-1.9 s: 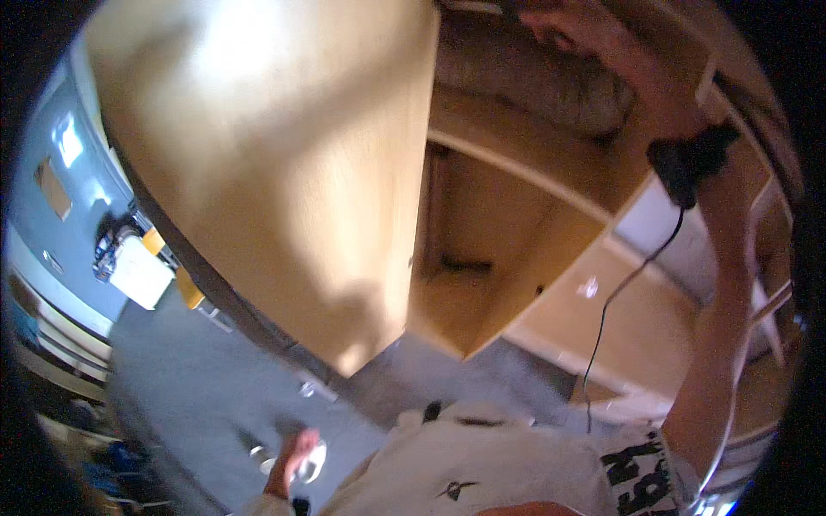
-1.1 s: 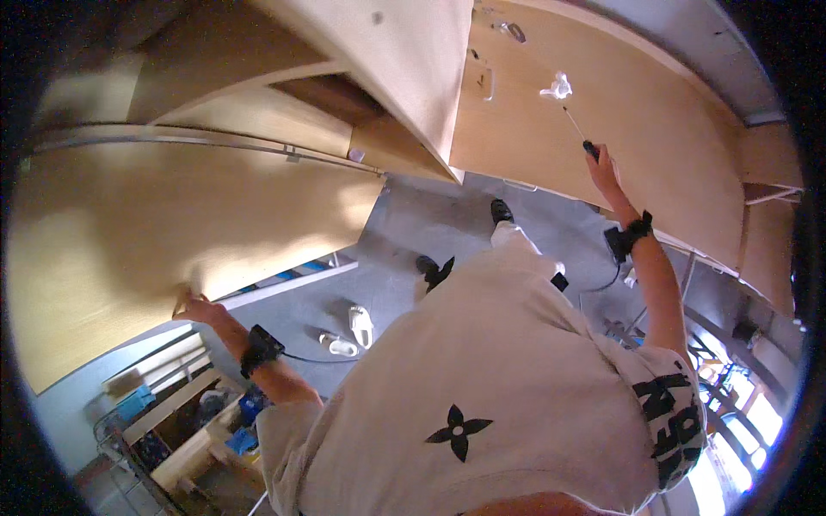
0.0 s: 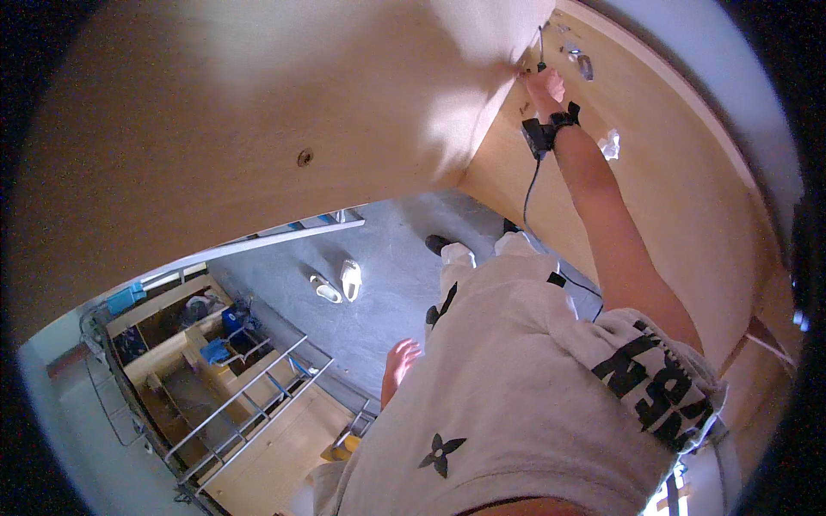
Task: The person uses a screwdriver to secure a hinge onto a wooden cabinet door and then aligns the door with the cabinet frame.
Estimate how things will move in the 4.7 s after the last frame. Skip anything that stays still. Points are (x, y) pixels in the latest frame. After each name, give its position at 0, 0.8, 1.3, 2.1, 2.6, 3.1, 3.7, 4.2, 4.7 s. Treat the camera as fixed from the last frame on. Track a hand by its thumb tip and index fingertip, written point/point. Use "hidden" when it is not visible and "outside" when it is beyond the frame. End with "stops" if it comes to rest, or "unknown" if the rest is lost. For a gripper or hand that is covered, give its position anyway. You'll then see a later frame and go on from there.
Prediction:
green-handled screwdriver: (542, 66) (512, 176) (502, 204) (356, 269) (296, 288) (279, 277) (250, 238) (239, 248) (239, 255)
small dark metal hinge: (527, 72) (500, 196) (470, 235) (322, 314) (281, 326) (268, 312) (238, 274) (224, 273) (220, 275)
left hand: (411, 343)/(411, 336) (458, 223)/(466, 214) (475, 229)/(477, 214) (335, 288)/(342, 275) (293, 307)/(299, 301) (283, 295)/(286, 290) (250, 260)/(256, 259) (240, 260)/(242, 259) (236, 263)/(238, 261)
right hand: (527, 75)/(540, 79) (507, 199)/(510, 197) (490, 225)/(493, 222) (348, 291)/(351, 283) (300, 305)/(300, 298) (284, 293)/(285, 288) (254, 257)/(255, 252) (238, 260)/(242, 256) (235, 259)/(241, 259)

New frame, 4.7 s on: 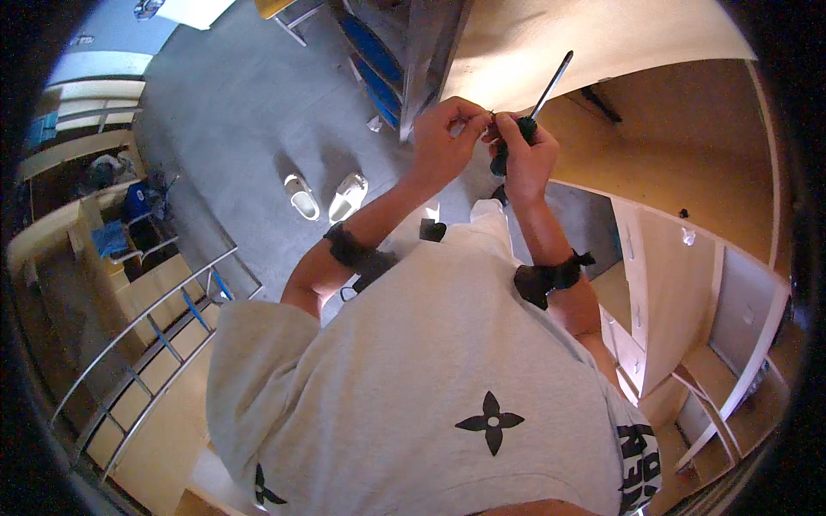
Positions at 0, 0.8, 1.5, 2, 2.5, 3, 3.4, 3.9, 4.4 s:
green-handled screwdriver: (529, 121) (552, 126) (545, 117) (563, 124) (557, 126) (539, 127) (523, 115) (519, 156) (520, 158)
small dark metal hinge: (492, 120) (518, 122) (507, 118) (519, 116) (516, 124) (501, 130) (490, 126) (477, 92) (477, 94)
left hand: (485, 119)/(484, 117) (506, 122)/(507, 118) (499, 111)/(501, 108) (511, 112)/(513, 109) (508, 117)/(510, 116) (500, 123)/(502, 122) (485, 121)/(489, 120) (472, 99)/(473, 95) (474, 95)/(475, 89)
right hand: (502, 114)/(494, 120) (523, 121)/(518, 123) (511, 117)/(512, 113) (524, 116)/(526, 109) (521, 126)/(524, 120) (509, 126)/(511, 126) (497, 122)/(498, 125) (516, 159)/(509, 172) (514, 160)/(514, 183)

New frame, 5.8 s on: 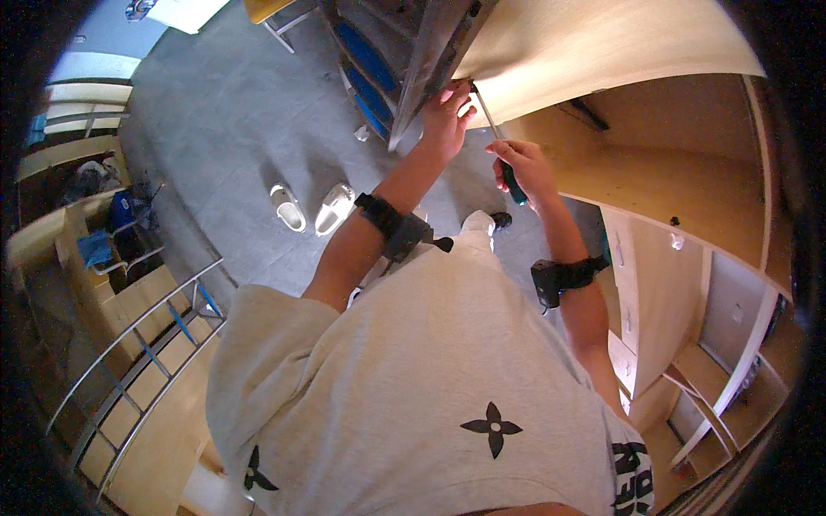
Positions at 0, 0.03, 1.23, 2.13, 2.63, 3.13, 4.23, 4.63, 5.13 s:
left hand: (465, 89)/(463, 86) (465, 88)/(463, 86) (492, 150)/(501, 143) (495, 149)/(505, 141) (503, 148)/(509, 143) (500, 147)/(505, 144) (466, 87)/(473, 81) (467, 89)/(475, 83) (467, 92)/(479, 85)
right hand: (496, 142)/(491, 157) (496, 142)/(491, 157) (509, 174)/(495, 171) (505, 190)/(509, 183) (512, 191)/(506, 190) (513, 189)/(512, 177) (499, 186)/(511, 173) (506, 184)/(507, 174) (506, 186)/(512, 171)

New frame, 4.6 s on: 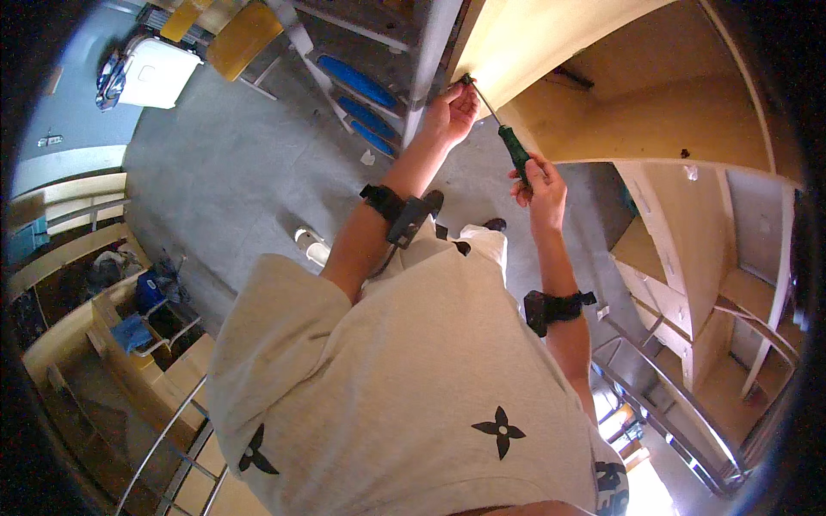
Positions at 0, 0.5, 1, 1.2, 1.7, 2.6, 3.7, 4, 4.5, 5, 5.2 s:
green-handled screwdriver: (505, 130) (507, 133) (507, 133) (512, 131) (509, 129) (513, 130) (502, 134) (516, 133) (554, 219) (560, 244) (562, 248)
small dark metal hinge: (466, 80) (467, 80) (465, 82) (460, 81) (455, 79) (453, 79) (442, 75) (446, 76) (282, 93) stops
left hand: (459, 86)/(464, 78) (460, 89)/(468, 79) (459, 90)/(465, 80) (454, 87)/(461, 80) (452, 87)/(460, 77) (456, 87)/(462, 80) (453, 85)/(461, 78) (458, 88)/(466, 82) (451, 92)/(460, 91) (464, 103)/(471, 106) (488, 124)/(495, 128)
right hand: (525, 165)/(523, 155) (526, 166)/(526, 151) (527, 168)/(524, 158) (527, 167)/(533, 150) (523, 165)/(532, 149) (522, 161)/(536, 142) (510, 153)/(514, 135) (525, 147)/(518, 146) (558, 231)/(551, 225) (562, 255)/(556, 250) (563, 260)/(557, 256)

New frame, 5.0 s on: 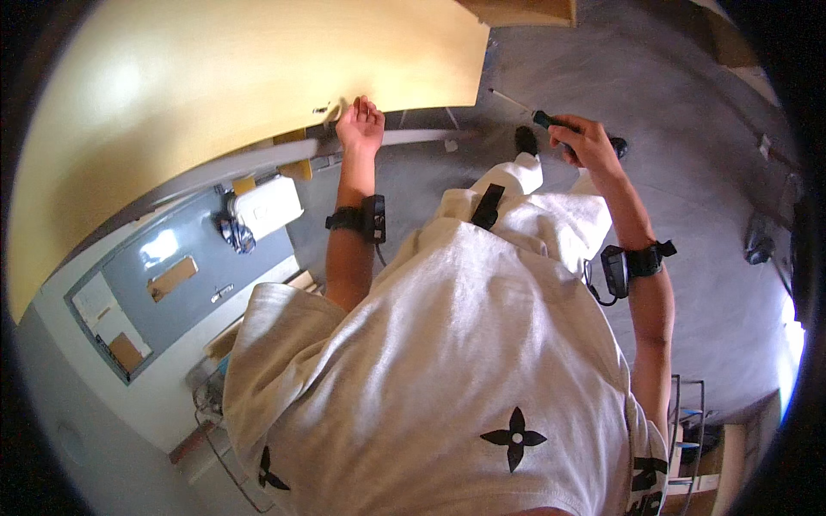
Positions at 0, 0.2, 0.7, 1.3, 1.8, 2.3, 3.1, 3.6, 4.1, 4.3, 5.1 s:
green-handled screwdriver: (541, 117) (555, 116) (605, 89) outside outside outside outside outside outside outside outside
left hand: (351, 105)/(358, 99) (391, 87)/(398, 83) (443, 43)/(453, 42) (412, 18)/(424, 11) (440, 139)/(447, 130) (429, 11)/(442, 3) outside outside outside outside outside
right hand: (551, 128)/(548, 125) (566, 129)/(564, 129) (614, 101)/(607, 101) outside outside outside outside outside outside outside outside

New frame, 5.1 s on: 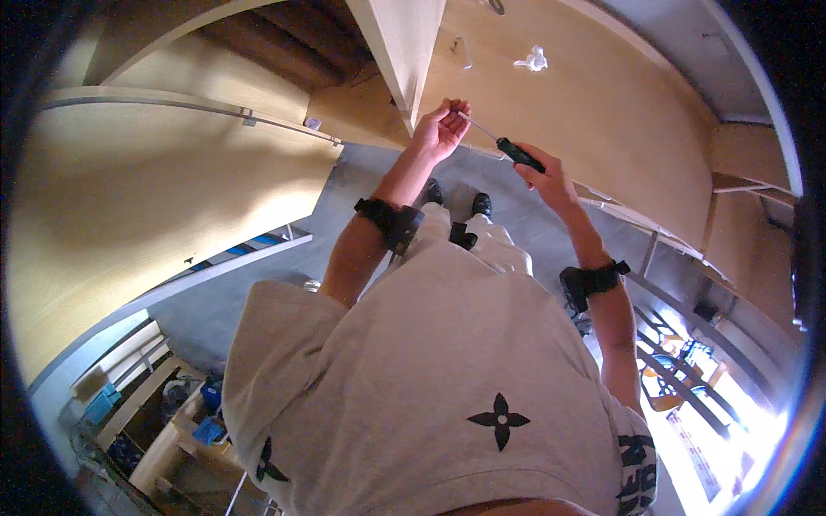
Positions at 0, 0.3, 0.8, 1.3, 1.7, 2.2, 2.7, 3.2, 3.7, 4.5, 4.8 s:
green-handled screwdriver: (503, 144) (487, 163) (403, 219) (302, 228) (289, 228) (293, 228) (295, 227) (295, 224) (294, 228) stops
small screw: (458, 112) (443, 121) (364, 192) (261, 214) (244, 208) (248, 205) stops
left hand: (445, 101)/(454, 101) (434, 116)/(442, 116) (356, 183)/(364, 182) (256, 211)/(259, 208) (243, 206)/(247, 204) (249, 205)/(252, 200) (250, 206)/(253, 202) (252, 202)/(254, 200) (251, 203)/(255, 199) (272, 207)/(280, 202) (262, 209)/(270, 205)
right hand: (517, 167)/(514, 148) (502, 186)/(497, 168) (422, 220)/(418, 230) (324, 250)/(323, 243) (306, 252)/(305, 240) (309, 253)/(309, 240) (312, 253)/(312, 239) (311, 251)/(313, 236) (309, 253)/(311, 245) (312, 237)/(313, 229) (314, 244)/(314, 238)

